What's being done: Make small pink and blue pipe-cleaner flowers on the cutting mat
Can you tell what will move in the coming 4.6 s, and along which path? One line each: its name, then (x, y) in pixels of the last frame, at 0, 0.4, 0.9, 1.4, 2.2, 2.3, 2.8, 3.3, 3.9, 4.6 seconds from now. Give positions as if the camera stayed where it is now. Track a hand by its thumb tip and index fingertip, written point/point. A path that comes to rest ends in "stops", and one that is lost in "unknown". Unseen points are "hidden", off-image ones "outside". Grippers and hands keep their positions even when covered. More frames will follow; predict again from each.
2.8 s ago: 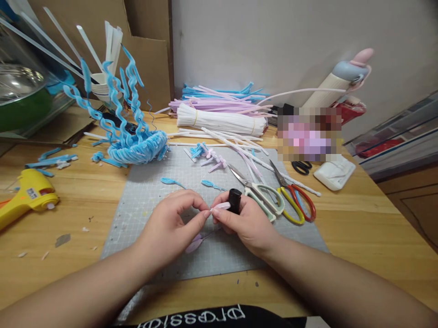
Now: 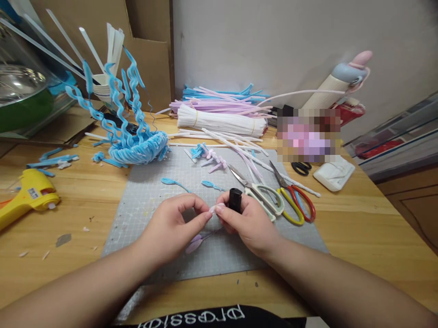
black lighter: (235, 200) (236, 201) (237, 205) (236, 205) (234, 201) (232, 199) (230, 205) (229, 212) (233, 204) (231, 217)
pale pink pipe-cleaner petal: (217, 208) (217, 205) (218, 209) (218, 211) (211, 207) (210, 205) (207, 200) (206, 206) (199, 198) (203, 217)
left hand: (213, 212)/(209, 221) (214, 211)/(207, 218) (216, 214)/(207, 223) (218, 219)/(207, 227) (217, 220)/(208, 226) (215, 216)/(207, 221) (198, 188)/(194, 202) (216, 211)/(208, 215) (205, 194)/(196, 197) (167, 176)/(160, 164)
right hand: (214, 207)/(218, 211) (213, 209)/(216, 208) (212, 215)/(216, 215) (212, 215)/(214, 216) (212, 211)/(216, 214) (214, 206)/(217, 212) (210, 216)/(217, 221) (207, 218)/(218, 229) (216, 208)/(220, 213) (234, 227)/(226, 226)

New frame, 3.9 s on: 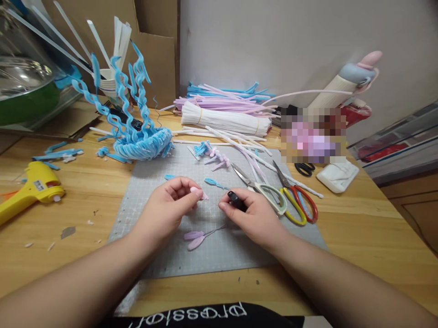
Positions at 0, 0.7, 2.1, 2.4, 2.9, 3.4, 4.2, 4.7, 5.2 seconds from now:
black lighter: (237, 201) (233, 215) (246, 191) (252, 192) (242, 199) (235, 204) (240, 191) stops
pale pink pipe-cleaner petal: (203, 195) (205, 214) (202, 228) stops
blue pipe-cleaner petal: (170, 177) (173, 180) (198, 203) (205, 195) (204, 202) (205, 208) (192, 192) (193, 192) (204, 196)
left hand: (209, 191)/(200, 194) (171, 172)/(165, 160) (207, 204)/(209, 199) (214, 197)/(206, 202) (210, 204)/(212, 207) (213, 209)/(212, 216) (207, 194)/(198, 201) (209, 193)/(201, 198) (213, 198)/(206, 202)
right hand: (219, 205)/(223, 211) (236, 225)/(228, 224) (226, 195)/(229, 198) (232, 193)/(234, 198) (221, 206)/(224, 208) (215, 213)/(222, 219) (222, 199)/(223, 195) (225, 194)/(228, 194) (227, 192)/(228, 194)

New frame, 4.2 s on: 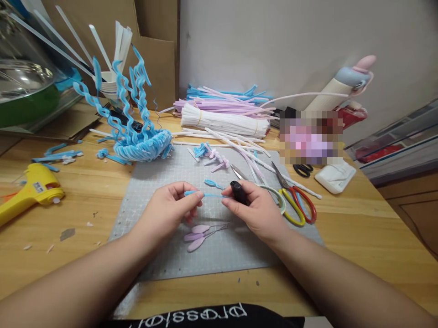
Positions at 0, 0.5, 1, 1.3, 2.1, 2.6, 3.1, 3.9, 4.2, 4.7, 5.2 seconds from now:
black lighter: (240, 192) (242, 192) (242, 192) (241, 195) (248, 182) (246, 184) (227, 198) (232, 190) (233, 189) (233, 188) (226, 193)
blue pipe-cleaner petal: (193, 193) (193, 193) (204, 197) (205, 197) (209, 196) (209, 196) (209, 194) (210, 197) (210, 199) (208, 198) (208, 193)
left hand: (208, 195)/(199, 202) (209, 194)/(201, 199) (214, 199)/(206, 203) (207, 198)/(203, 204) (214, 199)/(205, 205) (215, 199)/(205, 205) (210, 197)/(203, 207) (214, 201)/(207, 208) (216, 203)/(206, 210) (211, 202)/(205, 207) (211, 197)/(204, 201)
right hand: (222, 200)/(223, 196) (225, 195)/(228, 195) (227, 193)/(228, 195) (226, 197)/(228, 202) (233, 185)/(234, 188) (232, 187)/(233, 188) (222, 201)/(225, 211) (230, 192)/(231, 203) (231, 191)/(233, 202) (232, 190)/(233, 202) (223, 195)/(223, 204)

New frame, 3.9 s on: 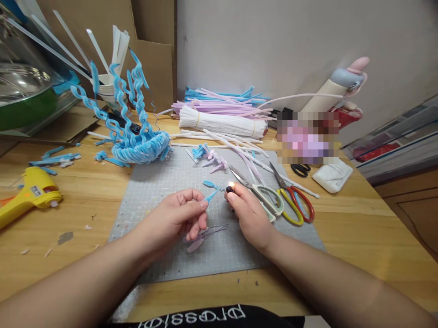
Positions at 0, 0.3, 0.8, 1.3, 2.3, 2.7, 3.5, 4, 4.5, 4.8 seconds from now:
black lighter: (230, 190) (231, 190) (231, 189) (224, 194) (222, 200) (225, 196) (222, 197) stops
left hand: (212, 202)/(205, 209) (213, 204)/(204, 211) (209, 203)/(203, 208) (209, 199)/(202, 202) (207, 195)/(200, 201) (205, 200)/(201, 200) (209, 202)/(200, 214) (210, 202)/(199, 210) (212, 203)/(200, 203) (207, 202)/(201, 201)
right hand: (227, 193)/(229, 204) (229, 192)/(231, 203) (229, 190)/(231, 203) (220, 196)/(221, 205) (218, 203)/(222, 211) (223, 198)/(226, 209) (220, 201)/(221, 209) (219, 204)/(220, 211) stops

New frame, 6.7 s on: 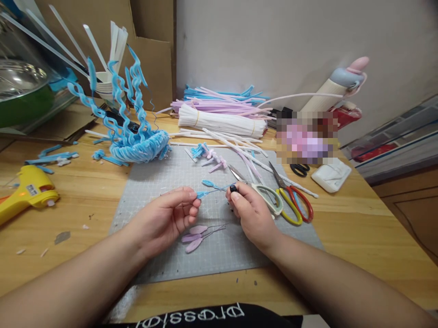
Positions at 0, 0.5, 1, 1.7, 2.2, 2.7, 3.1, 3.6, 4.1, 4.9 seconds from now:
black lighter: (233, 190) (229, 192) (229, 192) (228, 190) (233, 188) (228, 190) (228, 190) (225, 191) (234, 201) (238, 193)
blue pipe-cleaner petal: (200, 195) (200, 195) (201, 195) (205, 191) (209, 196) (208, 195) (208, 196) (208, 197) (207, 196) (187, 185)
left hand: (195, 198)/(194, 196) (196, 198)/(194, 196) (196, 199)/(194, 198) (206, 198)/(200, 195) (209, 205)/(203, 203) (203, 207)/(204, 208) (200, 207)/(203, 209) (202, 207)/(203, 209) (211, 204)/(204, 195) (187, 192)/(183, 195)
right hand: (230, 193)/(230, 202) (226, 196)/(227, 206) (226, 196)/(228, 206) (225, 193)/(229, 205) (230, 189)/(228, 199) (225, 193)/(225, 203) (225, 193)/(225, 204) (223, 194)/(225, 207) (211, 207)/(216, 208) (230, 194)/(226, 195)

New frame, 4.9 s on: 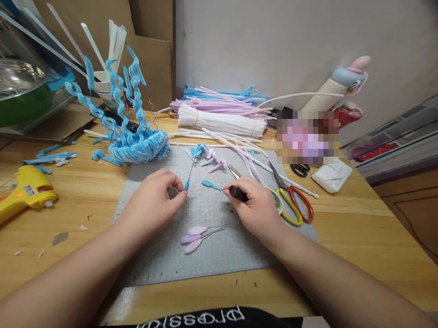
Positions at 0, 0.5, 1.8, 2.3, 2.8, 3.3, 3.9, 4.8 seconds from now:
black lighter: (238, 193) (229, 193) (226, 192) (222, 194) (221, 197) (221, 198) (220, 201) (225, 195)
blue pipe-cleaner petal: (207, 184) (207, 188) (204, 192) (204, 193) (206, 193) (207, 194) (205, 191) (208, 194)
left hand: (187, 192)/(182, 195) (191, 187)/(187, 186) (203, 194)/(193, 206) (205, 195)/(193, 209) (205, 196)/(195, 211) (206, 197)/(198, 212) (205, 194)/(195, 200) (210, 201)/(200, 199)
right hand: (230, 195)/(226, 196) (236, 195)/(226, 195) (222, 192)/(225, 205) (219, 197)/(218, 206) (216, 200)/(216, 207) (215, 201)/(214, 208) (213, 202)/(214, 210) (222, 198)/(228, 200)

